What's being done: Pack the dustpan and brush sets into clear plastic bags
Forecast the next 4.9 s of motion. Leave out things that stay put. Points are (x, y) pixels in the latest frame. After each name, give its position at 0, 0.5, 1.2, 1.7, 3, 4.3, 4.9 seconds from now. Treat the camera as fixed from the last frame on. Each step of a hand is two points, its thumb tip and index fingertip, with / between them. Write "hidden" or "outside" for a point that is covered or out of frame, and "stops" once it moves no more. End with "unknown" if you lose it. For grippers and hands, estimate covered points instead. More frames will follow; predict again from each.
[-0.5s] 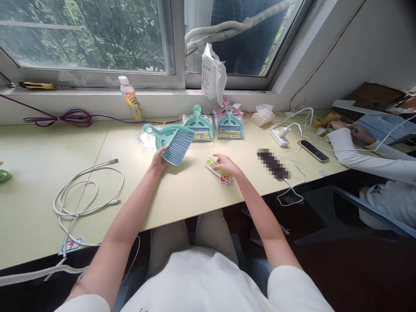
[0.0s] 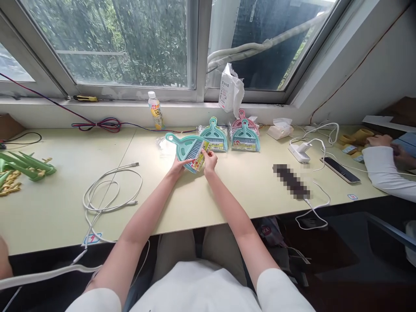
teal dustpan and brush set: (188, 150) (189, 150) (198, 149) (198, 154) (190, 149) (193, 146) (195, 144)
clear plastic bag: (166, 145) (166, 145) (166, 145) (168, 144) hidden (192, 144) (196, 143)
left hand: (193, 159)/(188, 147) (194, 161)/(188, 149) (172, 152)/(169, 144) (170, 154)/(171, 151) unknown
right hand: (202, 148)/(203, 152) (202, 150)/(205, 148) (207, 152)/(209, 151) (207, 156)/(209, 153) (200, 155)/(203, 154) (200, 154)/(205, 153) (206, 152)/(210, 147)

